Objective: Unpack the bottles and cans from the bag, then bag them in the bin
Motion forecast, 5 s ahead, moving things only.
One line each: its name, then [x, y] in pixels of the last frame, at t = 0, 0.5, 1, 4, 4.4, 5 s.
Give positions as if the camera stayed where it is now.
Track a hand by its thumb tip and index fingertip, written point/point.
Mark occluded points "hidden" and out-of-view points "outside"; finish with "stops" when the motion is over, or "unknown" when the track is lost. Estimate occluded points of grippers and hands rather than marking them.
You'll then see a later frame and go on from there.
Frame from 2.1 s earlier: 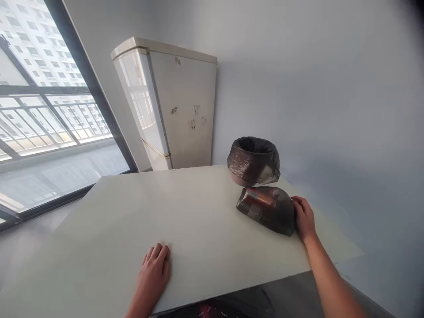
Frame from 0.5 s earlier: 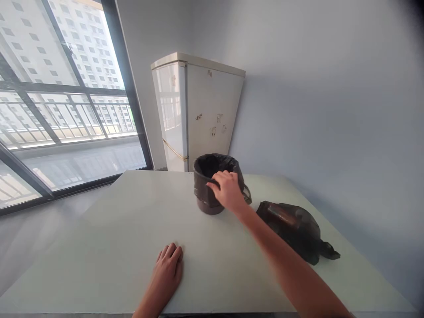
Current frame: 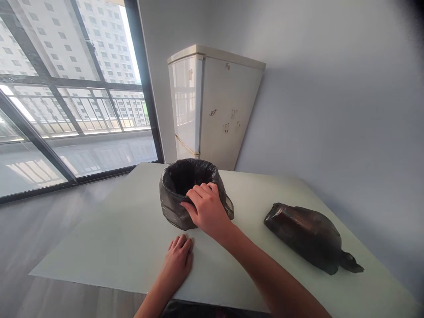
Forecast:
small bin lined with a black bag: [192, 193] [271, 180] stops
black plastic bag of bottles and cans: [307, 235] [307, 235] [307, 235] hidden [208, 191] [216, 186]
left hand: [187, 252]/[192, 253] [186, 250]/[190, 254] [189, 247]/[192, 249] [194, 208]/[196, 204] [202, 206]/[206, 196] [203, 199]/[208, 196]
right hand: [183, 202]/[187, 201] [253, 237]/[254, 233] [371, 255]/[364, 248] unknown

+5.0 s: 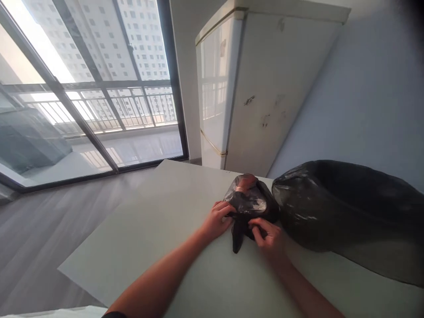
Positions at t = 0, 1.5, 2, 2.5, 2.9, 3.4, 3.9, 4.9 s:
black plastic bag of bottles and cans: [250, 205] [246, 201] [243, 200] [241, 196] [242, 199] [243, 204] [240, 206] [235, 207]
left hand: [230, 217]/[236, 215] [227, 208]/[230, 210] [225, 214]/[232, 206] [210, 200]/[213, 198] [210, 195]/[212, 194] [214, 195]/[216, 201] unknown
right hand: [255, 224]/[249, 225] [262, 217]/[257, 217] [264, 215]/[259, 210] [269, 214]/[267, 215] [268, 223]/[265, 211] [248, 230]/[239, 226] [245, 227]/[246, 215] [237, 243]/[232, 243]

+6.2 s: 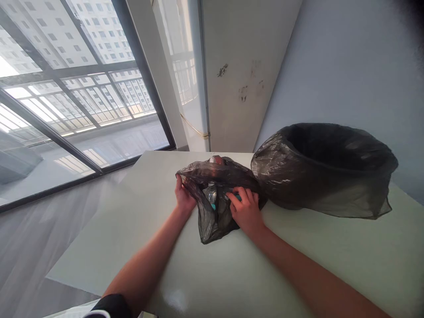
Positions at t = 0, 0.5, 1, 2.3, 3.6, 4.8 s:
right hand: [235, 200]/[227, 195] [234, 203]/[226, 201] [232, 204]/[224, 205] [232, 205]/[227, 209] [232, 206]/[227, 209] [232, 205]/[219, 194]

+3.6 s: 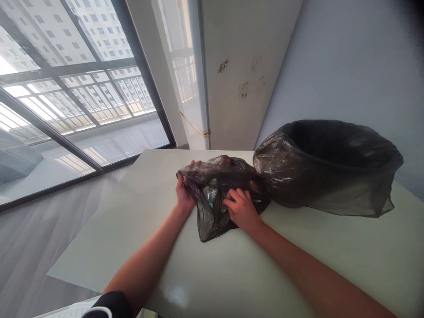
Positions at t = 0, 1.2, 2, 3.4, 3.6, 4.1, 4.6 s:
left hand: [181, 170]/[192, 161] [180, 170]/[192, 163] [180, 170]/[191, 162] [183, 171]/[191, 165] [184, 171]/[191, 165] [179, 171]/[192, 165] [179, 172]/[191, 170]
right hand: [233, 204]/[227, 207] [232, 203]/[219, 193] [231, 202]/[219, 193] [232, 203]/[222, 200] [232, 203]/[223, 202] stops

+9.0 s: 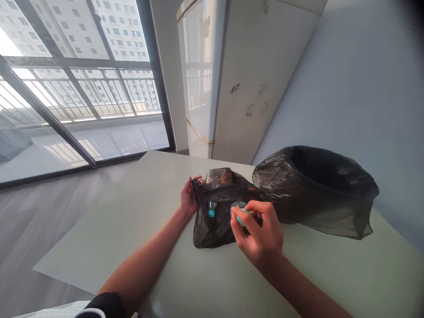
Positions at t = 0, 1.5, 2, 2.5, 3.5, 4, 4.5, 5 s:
black plastic bag of bottles and cans: [222, 203] [230, 207] hidden hidden [225, 205] [225, 206] [222, 210] [227, 210]
clear water bottle with teal cap: [241, 215] [151, 164] [154, 169] [147, 167] stops
clear water bottle with teal cap: [212, 208] hidden hidden hidden [238, 218] [247, 227] [258, 231] [137, 201]
left hand: [193, 177]/[200, 178] [203, 186]/[206, 189] unknown
right hand: [239, 214]/[235, 211] [144, 168]/[155, 155] [150, 185]/[158, 175] [188, 210]/[188, 216] [244, 218]/[249, 213] [233, 220]/[244, 213] [235, 229]/[246, 223] [94, 225]/[114, 201]

